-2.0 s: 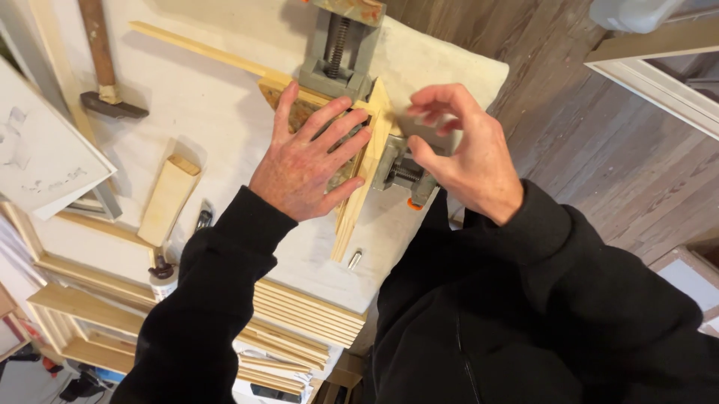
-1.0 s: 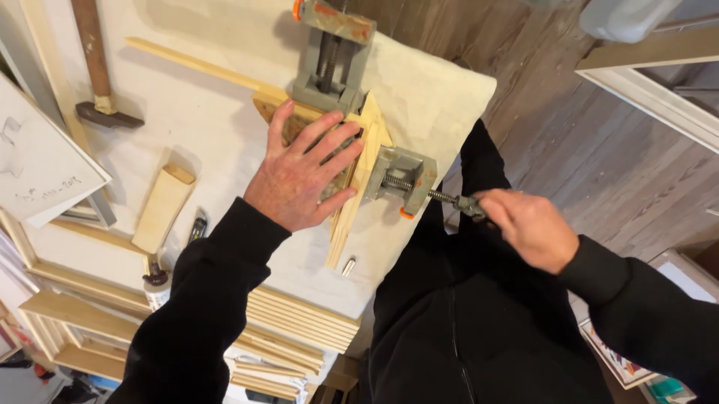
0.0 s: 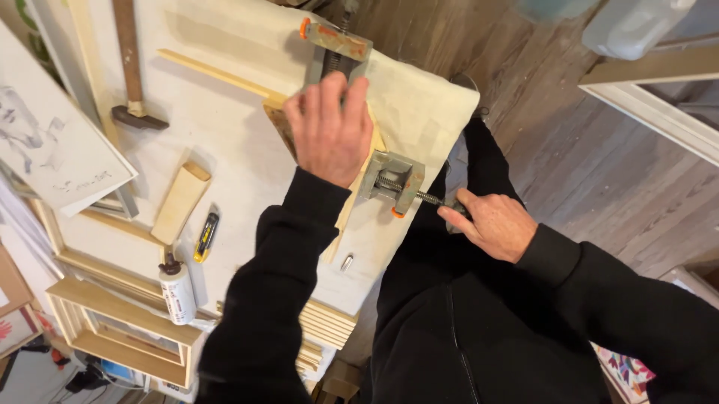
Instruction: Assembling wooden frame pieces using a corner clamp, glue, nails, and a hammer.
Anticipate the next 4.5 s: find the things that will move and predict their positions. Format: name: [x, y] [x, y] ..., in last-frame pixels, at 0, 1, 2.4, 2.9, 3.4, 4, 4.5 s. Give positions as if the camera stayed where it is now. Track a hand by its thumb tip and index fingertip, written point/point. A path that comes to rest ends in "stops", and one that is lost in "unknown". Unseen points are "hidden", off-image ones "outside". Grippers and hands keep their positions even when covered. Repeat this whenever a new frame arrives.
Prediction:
small metal strip of nails: [347, 261] [340, 255] [371, 324] [380, 320] [351, 249] [340, 251] [340, 251]
small nail: hidden hidden hidden [386, 314] [379, 279] [373, 222] [373, 150]
black clamp screw handle: [458, 209] [421, 222] [421, 222] [421, 222] [421, 222] hidden hidden
left hand: [364, 116]/[350, 75] [360, 253]/[342, 246] [377, 318]/[384, 311] [378, 327]/[384, 321] [359, 249]/[350, 243] [364, 235]/[353, 232] [385, 153]/[370, 157]
right hand: [444, 214]/[467, 213] [381, 356]/[352, 307] [381, 321]/[366, 319] [397, 308]/[387, 304] [384, 276]/[387, 283] [388, 205]/[374, 201] outside

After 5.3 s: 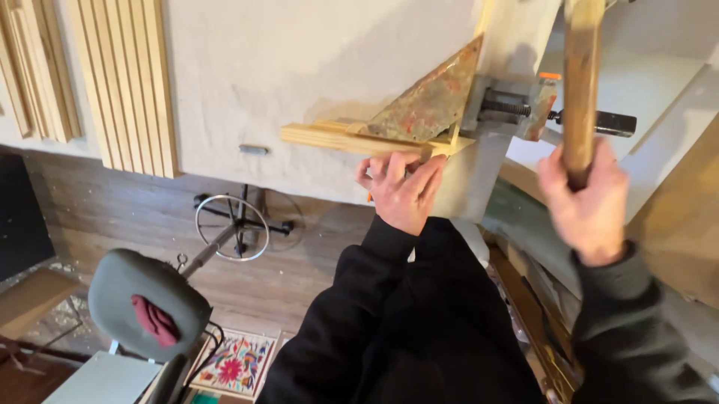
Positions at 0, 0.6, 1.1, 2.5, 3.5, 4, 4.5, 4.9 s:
wooden-handled hammer: [581, 73] [498, 82] [480, 81] [453, 241] [482, 268] [464, 285] [474, 295] [451, 260]
small nail: [446, 158] [452, 128] [449, 126] [444, 139] hidden hidden hidden hidden
left hand: [440, 162]/[440, 156] [441, 143]/[443, 133] [443, 142]/[442, 135] [441, 149]/[438, 142] [448, 147]/[430, 84] stops
right hand: [551, 147]/[565, 150] [466, 125]/[487, 122] [456, 126]/[481, 124] [504, 258]/[512, 223] [516, 264]/[526, 255] [512, 255]/[526, 251] [512, 257]/[523, 254] [508, 249]/[521, 247]

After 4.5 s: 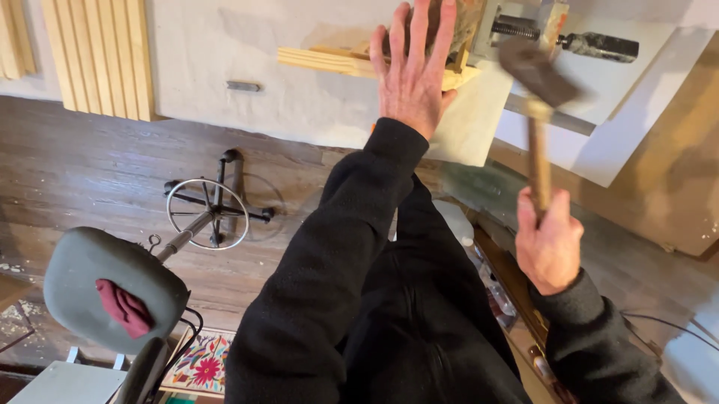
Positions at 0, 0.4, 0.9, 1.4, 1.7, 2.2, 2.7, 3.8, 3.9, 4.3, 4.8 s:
wooden-handled hammer: [539, 135] [499, 127] outside hidden hidden hidden hidden hidden hidden hidden hidden
paint-stained triangular plate: [452, 25] [452, 25] [452, 25] [452, 25] [452, 25] [452, 25] [452, 25] [452, 25] [452, 25] outside outside
black clamp screw handle: hidden hidden hidden [403, 206] [409, 202] [403, 210] [401, 206] [409, 177] stops
black clamp screw handle: [603, 47] [603, 47] [603, 47] [603, 47] [602, 60] [614, 43] [603, 64] outside outside outside hidden
left hand: [455, 91]/[446, 3] [454, 92]/[450, 6] [462, 112]/[448, 17] [430, 208]/[399, 199] [428, 195]/[407, 211] [427, 211]/[411, 221] [393, 212]/[408, 216] [424, 150]/[380, 124] [446, 105]/[383, 62] [447, 63]/outside [392, 19]/outside
right hand: [523, 198]/[534, 195] [516, 195]/[528, 193] outside outside [581, 110]/[590, 104] [583, 82]/[593, 66] [614, 75]/[591, 95] [623, 17]/outside outside outside outside

